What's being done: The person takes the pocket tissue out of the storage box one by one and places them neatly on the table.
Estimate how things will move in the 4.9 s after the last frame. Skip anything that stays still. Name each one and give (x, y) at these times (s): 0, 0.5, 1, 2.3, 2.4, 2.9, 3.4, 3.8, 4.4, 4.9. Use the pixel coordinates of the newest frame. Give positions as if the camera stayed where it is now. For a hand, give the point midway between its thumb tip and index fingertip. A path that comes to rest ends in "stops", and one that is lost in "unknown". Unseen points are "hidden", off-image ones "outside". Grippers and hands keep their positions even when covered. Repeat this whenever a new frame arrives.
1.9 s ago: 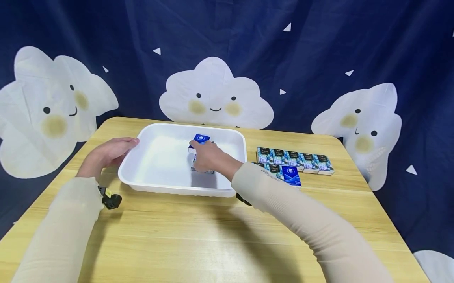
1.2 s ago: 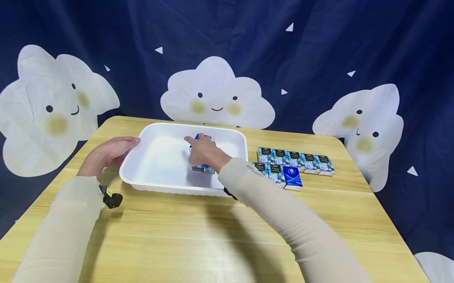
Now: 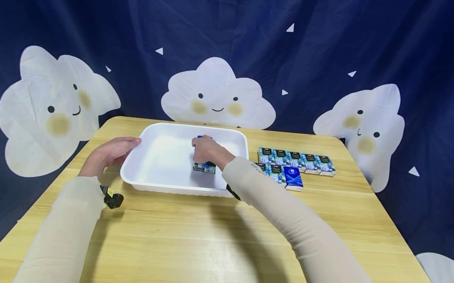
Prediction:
dark blue pocket tissue pack: (204, 145) (204, 145) (205, 150) (224, 171) (225, 171) (229, 173) (229, 169) (229, 162) (236, 153) (256, 150)
floral pocket tissue pack: (204, 167) (204, 167) (204, 167) (211, 178) stops
right hand: (193, 151) (194, 153) (198, 158) (218, 166) (220, 165) (221, 174) (221, 171) (222, 162) (230, 155) (250, 150)

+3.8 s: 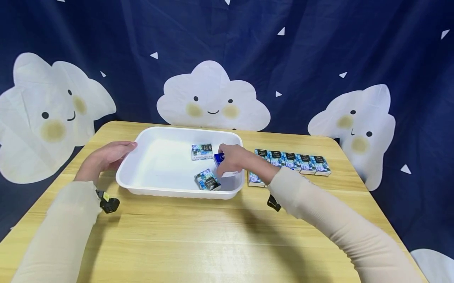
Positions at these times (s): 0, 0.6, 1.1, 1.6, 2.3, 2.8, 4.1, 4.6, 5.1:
dark blue pocket tissue pack: (225, 164) (231, 155) (251, 151) (275, 154) (298, 163) (308, 168) (306, 178) stops
right hand: (217, 164) (225, 156) (245, 151) (268, 153) (290, 160) (301, 167) (300, 178) (300, 179) (303, 181)

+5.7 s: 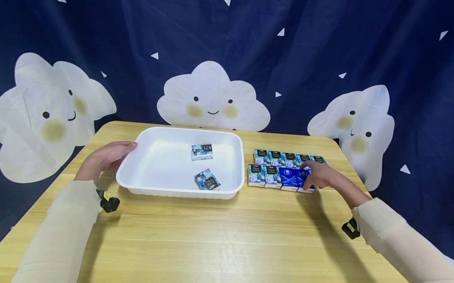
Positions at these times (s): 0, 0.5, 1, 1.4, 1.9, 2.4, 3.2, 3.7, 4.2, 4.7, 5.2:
floral pocket tissue pack: (207, 180) (207, 180) (207, 180) (207, 180) (207, 180) (207, 180) (207, 180) (207, 180) (207, 180) (207, 177) (214, 170)
right hand: (302, 179) (294, 168) (275, 158) (255, 153) (233, 154) (213, 170) (199, 181) (200, 181) (201, 181) (202, 178) (208, 170)

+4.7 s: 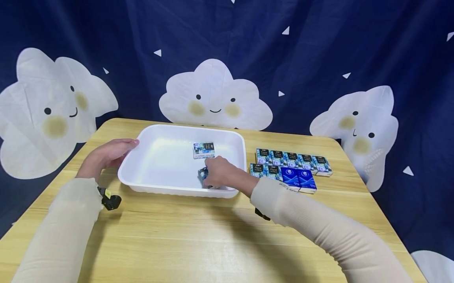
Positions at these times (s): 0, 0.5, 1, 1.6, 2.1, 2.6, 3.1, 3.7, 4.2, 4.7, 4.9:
floral pocket tissue pack: (209, 176) (216, 169) (227, 155) (252, 147) (273, 150) (294, 159) (314, 166) (330, 180) (332, 190) stops
right hand: (204, 177) (210, 169) (223, 152) (247, 144) (269, 147) (291, 155) (309, 163) (330, 184) (333, 195) stops

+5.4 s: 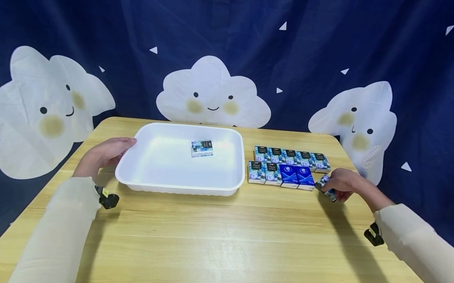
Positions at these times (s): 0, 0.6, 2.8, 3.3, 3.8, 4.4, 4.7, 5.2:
floral pocket tissue pack: (328, 188) (329, 188) hidden hidden (321, 180) stops

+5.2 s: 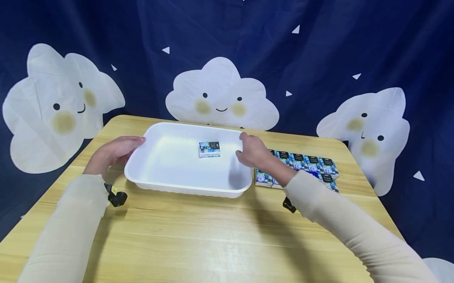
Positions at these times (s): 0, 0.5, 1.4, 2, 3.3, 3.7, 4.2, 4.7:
floral pocket tissue pack: (209, 149) (209, 149) (210, 150) (216, 156) (220, 166) (219, 166) (218, 165) (224, 154)
right hand: (238, 144) (214, 152) (211, 155) (216, 159) (218, 168) (217, 167) (218, 167) (223, 156)

